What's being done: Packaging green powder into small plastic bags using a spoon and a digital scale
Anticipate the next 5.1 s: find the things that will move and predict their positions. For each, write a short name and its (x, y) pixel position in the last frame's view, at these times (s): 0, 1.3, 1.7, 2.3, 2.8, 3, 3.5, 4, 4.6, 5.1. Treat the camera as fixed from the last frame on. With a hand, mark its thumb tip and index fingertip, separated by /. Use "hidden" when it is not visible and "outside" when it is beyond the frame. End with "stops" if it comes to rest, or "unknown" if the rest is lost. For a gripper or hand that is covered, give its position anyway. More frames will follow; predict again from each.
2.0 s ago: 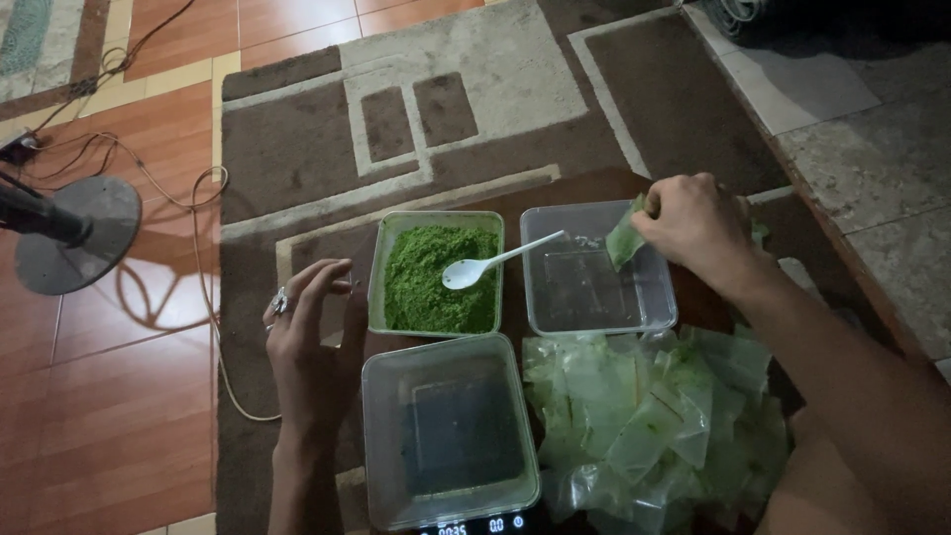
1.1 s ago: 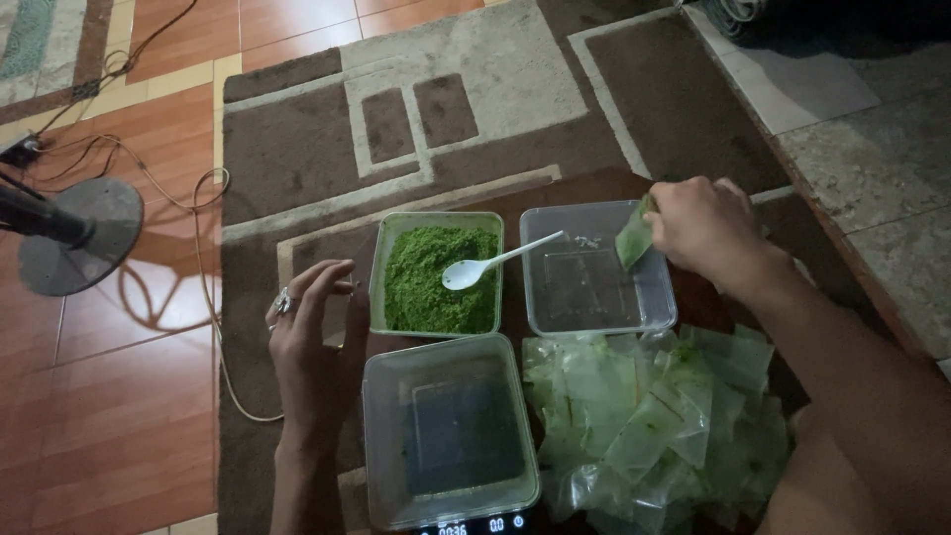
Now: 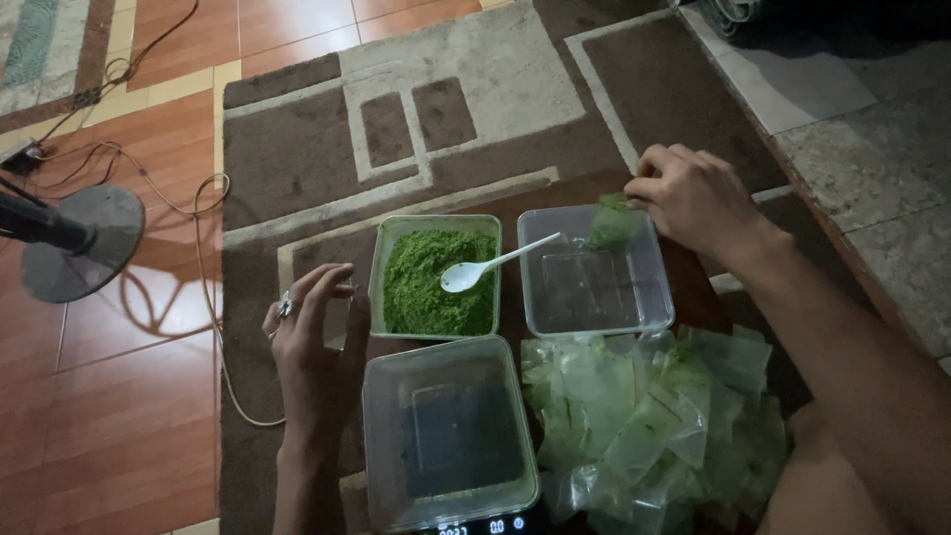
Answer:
small clear plastic bag: hidden hidden (565, 357) (565, 345) (549, 368) (545, 372) (473, 357) (377, 307) (370, 322) (365, 330)
left hand: (363, 295)/(348, 264) (357, 294)/(347, 260) (354, 296)/(341, 261) (380, 311)/(371, 288) (568, 392)/(538, 316) (570, 396)/(538, 321) (502, 363)/(481, 327) (413, 322)/(379, 271) (355, 328)/(374, 277) (332, 334)/(388, 280)
right hand: (633, 202)/(634, 196) (642, 365)/(616, 347) (634, 367)/(603, 349) (611, 335)/(592, 318) (554, 337)/(530, 260) (544, 334)/(520, 258) (542, 303)/(554, 307) (540, 251)/(551, 208) (550, 238)/(557, 224) (543, 244)/(548, 233)

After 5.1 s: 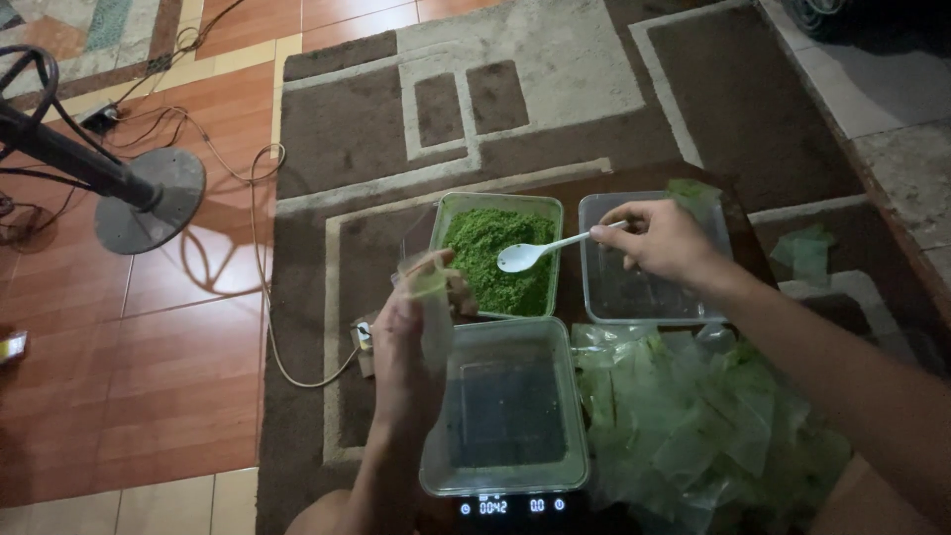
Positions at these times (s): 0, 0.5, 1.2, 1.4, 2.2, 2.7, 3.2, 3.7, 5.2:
white plastic spoon: (554, 245) (547, 245) (569, 244) (565, 244) (571, 235) (560, 242) (555, 265) (576, 233) (569, 239)
small clear plastic bag: (429, 305) (446, 285) (463, 293) (467, 293) (470, 288) (491, 291) (505, 293) (472, 282) (459, 278)
left hand: (402, 305)/(451, 258) (479, 303)/(432, 244) (499, 309)/(461, 257) (501, 315)/(465, 250) (500, 304)/(474, 251) (516, 309)/(497, 263) (529, 308)/(507, 254) (504, 291)/(470, 244) (493, 288)/(463, 231)
right hand: (602, 236)/(606, 225) (566, 241)/(567, 237) (590, 225)/(585, 231) (586, 226)/(583, 230) (595, 211)/(592, 217) (582, 218)/(580, 224) (568, 260)/(561, 260) (627, 232)/(616, 237) (590, 222)/(589, 223)

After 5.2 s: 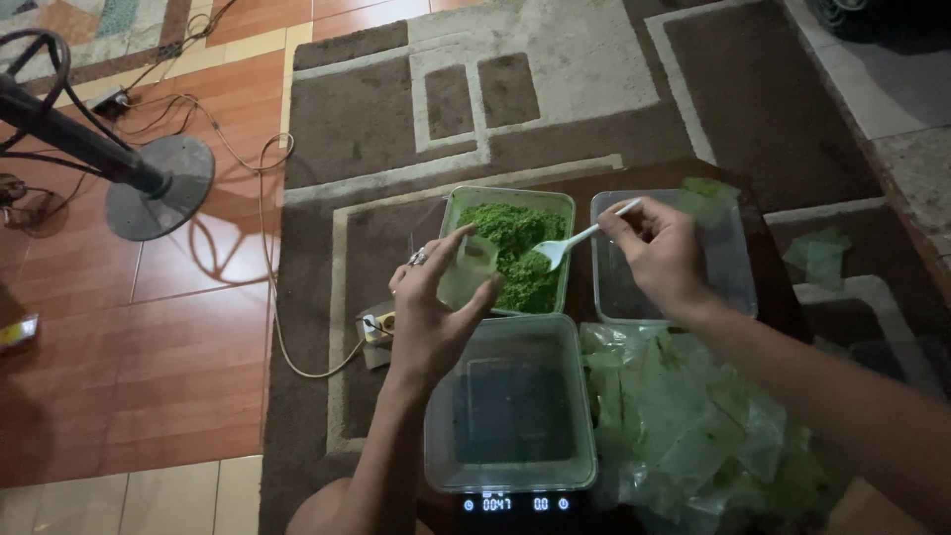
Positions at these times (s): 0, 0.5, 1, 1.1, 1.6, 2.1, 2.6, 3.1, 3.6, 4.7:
white plastic spoon: (581, 236) (584, 239) (578, 234) (570, 234) (597, 196) (573, 241) (569, 247) (594, 222) (578, 239) (569, 254)
small clear plastic bag: (468, 273) (475, 277) (491, 288) (493, 290) (477, 270) (440, 275) (449, 285) (489, 281) (505, 293) (426, 283)
left hand: (502, 285)/(473, 226) (500, 293)/(469, 231) (499, 316)/(484, 253) (506, 313)/(494, 255) (504, 288)/(482, 232) (415, 255)/(449, 218) (438, 257)/(467, 238) (512, 300)/(484, 238) (534, 310)/(517, 249) (394, 263)/(414, 219)
right hand: (602, 219)/(601, 220) (605, 217)/(604, 223) (611, 203)/(609, 207) (599, 210)/(593, 212) (651, 193)/(645, 194) (583, 235)/(586, 230) (585, 237)/(584, 235) (632, 190)/(627, 199) (604, 221)/(600, 220) (586, 245)/(586, 234)

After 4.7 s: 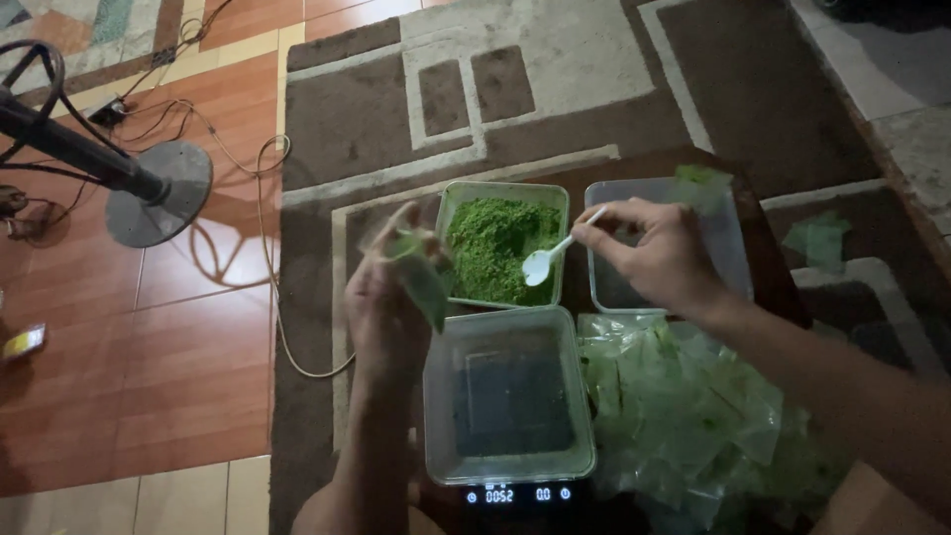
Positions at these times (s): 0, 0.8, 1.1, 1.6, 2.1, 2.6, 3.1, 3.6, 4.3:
white plastic spoon: (563, 245) (583, 223) (598, 200) (566, 235) (560, 270) (593, 193) (556, 254) stops
small clear plastic bag: (421, 278) (463, 271) (489, 276) (516, 297) (504, 297) (458, 278) (435, 278) (377, 290) (356, 309)
left hand: (388, 259)/(407, 215) (488, 289)/(468, 234) (508, 298)/(487, 240) (530, 322)/(518, 240) (531, 313)/(527, 251) (445, 260)/(461, 217) (415, 271)/(448, 214) (302, 283)/(387, 207) (292, 315)/(347, 243)
right hand: (579, 235)/(580, 225) (611, 192)/(606, 196) (633, 168)/(627, 176) (584, 210)/(578, 213) (579, 264)/(574, 271) (643, 189)/(633, 184) (566, 241)/(566, 238) (572, 241)/(567, 241) (577, 238)/(574, 239)

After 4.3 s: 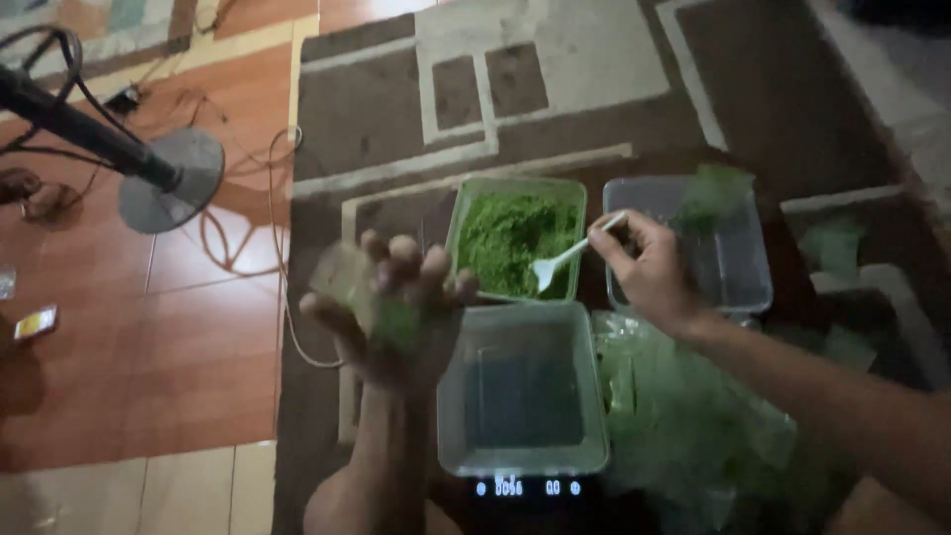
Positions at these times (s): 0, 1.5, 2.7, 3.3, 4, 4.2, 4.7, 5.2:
white plastic spoon: (574, 251) (593, 250) (563, 249) (562, 241) stops
small clear plastic bag: (374, 300) (518, 284) (425, 291) (502, 315) (554, 334) (552, 354) (544, 351) (549, 336)
left hand: (311, 305)/(367, 234) (548, 304)/(527, 238) (427, 289)/(441, 218) (496, 338)/(527, 277) (550, 369)/(577, 297) (491, 335)/(515, 234) (505, 298)/(500, 245) (447, 265)/(440, 231)
right hand: (593, 235)/(590, 236) (614, 243)/(609, 243) (577, 250)/(575, 233) (595, 225)/(619, 149) (567, 349)/(575, 339) (551, 356)/(561, 346) (547, 357)/(554, 344) (576, 283)/(589, 271)

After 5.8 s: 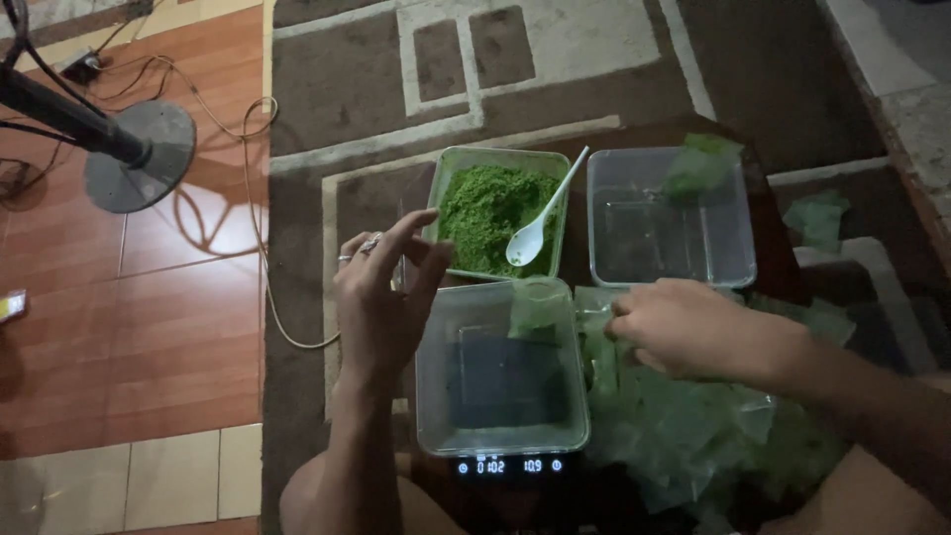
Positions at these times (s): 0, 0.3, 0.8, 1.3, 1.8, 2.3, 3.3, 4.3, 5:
small clear plastic bag: (538, 311) (538, 311) (538, 311) (538, 311) (540, 313) (537, 314) (695, 181) (705, 173) (705, 173)
small clear plastic bag: (600, 315) (607, 323) (578, 338) (568, 321) (451, 284) (448, 278) (481, 295) (492, 283) (460, 283)
left hand: (446, 252)/(434, 223) (468, 278)/(462, 248) (576, 402)/(584, 281) (579, 371)/(580, 272) (451, 280)/(442, 232) (441, 280)/(435, 220) (484, 318)/(480, 238) (508, 297)/(482, 222) (440, 265)/(472, 223)
right hand: (641, 348)/(625, 342) (639, 335)/(629, 337) (586, 301)/(596, 268) (576, 288)/(589, 261) (544, 299)/(551, 279) (546, 315)/(555, 315) (723, 184)/(714, 164) (578, 218)/(580, 185) (574, 208)/(561, 201)

